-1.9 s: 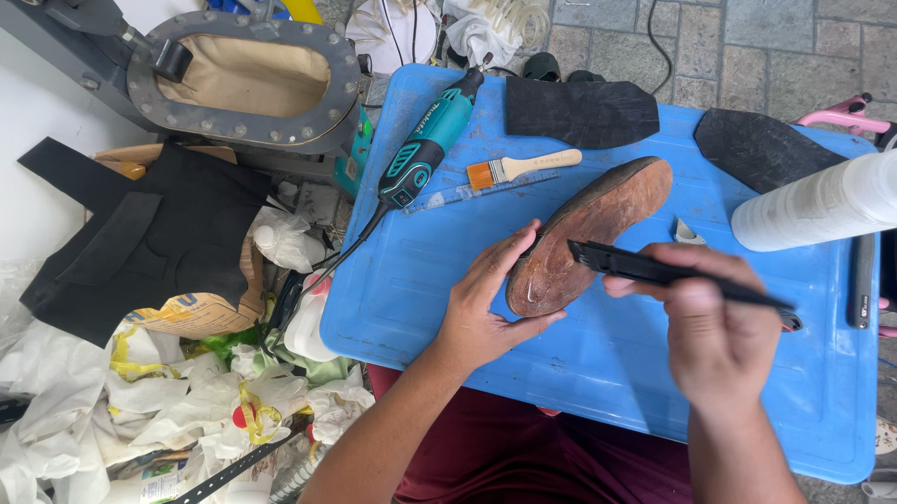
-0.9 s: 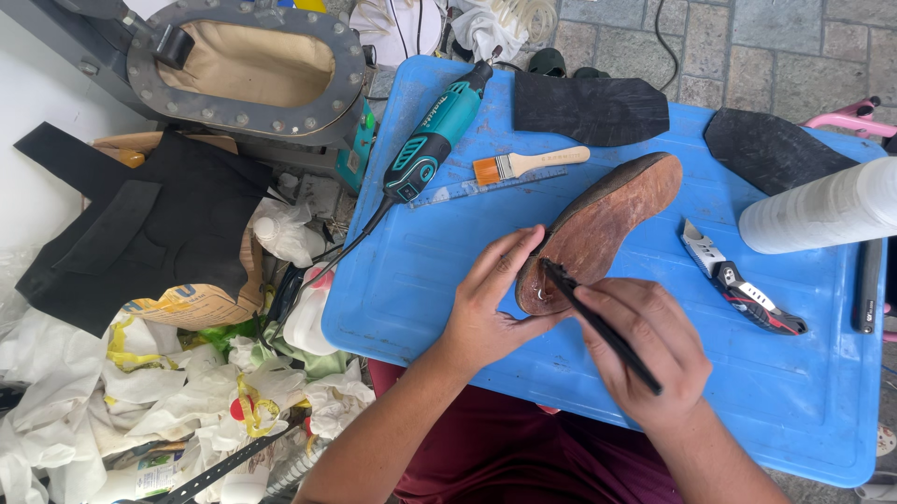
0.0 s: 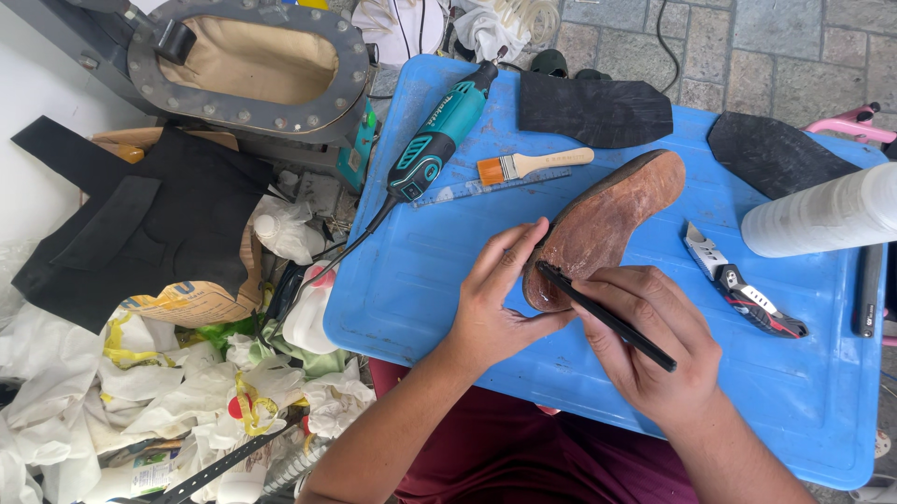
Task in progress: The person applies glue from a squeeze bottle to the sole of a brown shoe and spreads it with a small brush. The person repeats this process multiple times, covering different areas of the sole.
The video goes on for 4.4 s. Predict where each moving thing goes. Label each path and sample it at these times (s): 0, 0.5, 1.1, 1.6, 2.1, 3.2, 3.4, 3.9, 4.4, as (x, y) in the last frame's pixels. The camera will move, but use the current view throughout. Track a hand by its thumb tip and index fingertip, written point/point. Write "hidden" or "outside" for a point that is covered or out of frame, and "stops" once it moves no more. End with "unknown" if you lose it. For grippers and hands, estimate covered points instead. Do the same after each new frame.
brown shoe: (603, 224) (600, 223) (596, 223) (597, 225) (598, 225) (559, 268) (554, 263) (566, 295) (580, 286)
small black brush: (604, 315) (597, 338) (599, 347) (611, 353) (619, 324) (611, 300) (604, 287) (604, 284) (602, 259)
left hand: (578, 311)/(541, 221) (575, 308)/(538, 219) (576, 309)/(537, 218) (576, 310)/(539, 221) (575, 315)/(534, 219) (561, 336)/(542, 233) (557, 333)/(540, 231) stops
right hand: (569, 306)/(584, 280) (564, 323)/(576, 300) (563, 334)/(571, 309) (583, 339)/(582, 319) (579, 318)/(583, 303) (591, 307)/(572, 288) (590, 295)/(567, 278) (593, 296)/(569, 284) (597, 268)/(570, 265)

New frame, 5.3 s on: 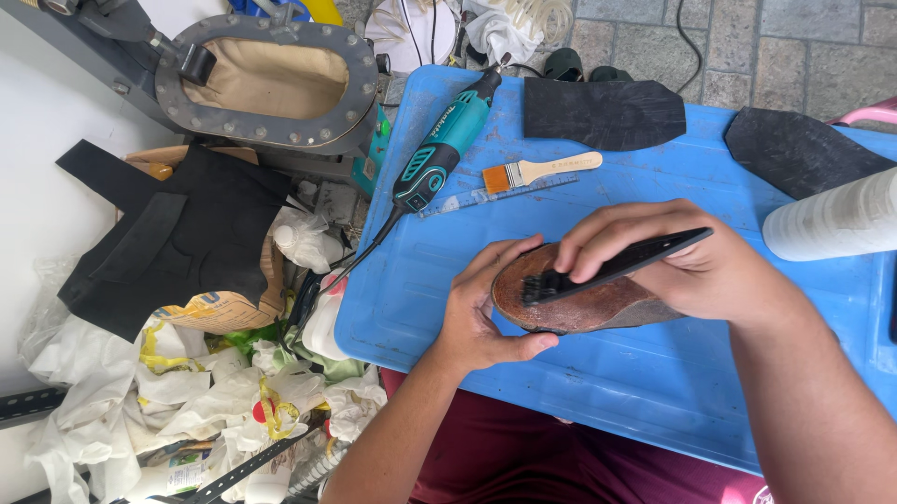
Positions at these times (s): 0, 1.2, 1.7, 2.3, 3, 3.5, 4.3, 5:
brown shoe: (596, 300) (595, 299) (599, 295) (597, 299) (577, 312) (573, 312) (620, 292) (599, 322)
small black brush: (617, 265) (634, 275) (656, 263) (635, 274) (582, 290) (584, 289) (691, 280) (713, 276)
left hand: (555, 345)/(538, 241) (549, 335)/(527, 229) (546, 336)/(527, 230) (546, 339)/(530, 231) (552, 347)/(533, 234) (554, 348)/(538, 241) (547, 331)/(527, 231) (573, 210)/(594, 220)
right hand: (624, 275)/(590, 277) (624, 294)/(596, 277) (650, 284)/(620, 271) (640, 291)/(600, 278) (594, 304)/(546, 290) (598, 301)/(552, 284) (685, 299)/(653, 276) (687, 284)/(696, 256)

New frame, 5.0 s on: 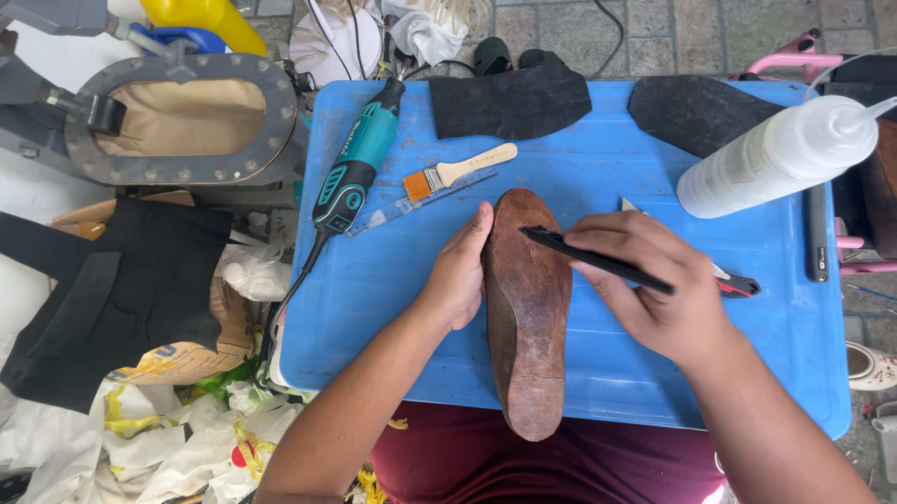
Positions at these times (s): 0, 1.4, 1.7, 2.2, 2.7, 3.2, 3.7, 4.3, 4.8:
small black brush: (597, 259) (567, 250) (733, 262) (710, 246) (721, 216) (691, 214) (679, 202) (688, 234) (709, 289)
white glue squeeze bottle: (778, 157) (778, 157) (778, 157) (778, 157) (704, 172) (673, 172) (667, 157) (665, 191) (677, 252)
left hand: (480, 206)/(511, 209) (480, 201)/(514, 204) (469, 200)/(516, 203) (453, 207)/(516, 203) (455, 209)/(514, 204) (453, 210)/(507, 202) (457, 211)/(510, 206) (448, 209)/(515, 203) (444, 209)/(508, 204)
right hand: (576, 270)/(577, 242) (565, 255)/(566, 226) (732, 266)/(746, 259) (826, 207)/(708, 161) (680, 197)/(686, 166) (630, 197)/(659, 159) (622, 184)/(650, 148) (624, 221)/(649, 185) (651, 280)/(681, 212)

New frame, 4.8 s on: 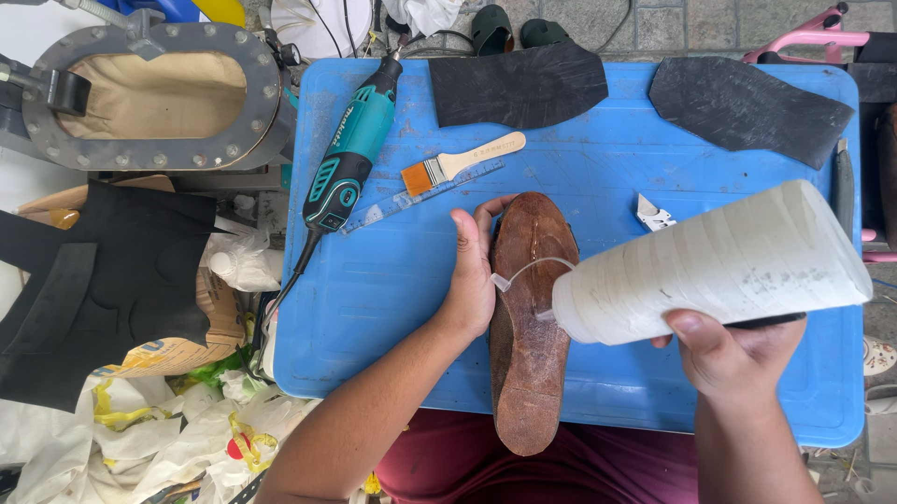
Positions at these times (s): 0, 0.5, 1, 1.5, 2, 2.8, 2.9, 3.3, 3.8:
small black brush: (750, 323) (742, 278) (718, 224) (724, 230) (703, 240) (607, 252) (596, 258) (585, 317) (636, 380)
white glue squeeze bottle: (709, 269) (731, 207) (784, 113) (790, 128) stops
left hand: (450, 216)/(519, 203) (450, 218)/(521, 204) (459, 217)/(524, 204) (463, 215)/(527, 199) (476, 231)/(533, 203) (476, 235)/(529, 200) stops
right hand: (684, 310)/(720, 230) (701, 242)/(718, 208) (818, 140)/(690, 134) (818, 159)/(675, 160) (779, 191)/(684, 208) (592, 268)/(594, 231) (583, 275)/(581, 238) (576, 332)/(572, 292) (610, 386)/(608, 354)

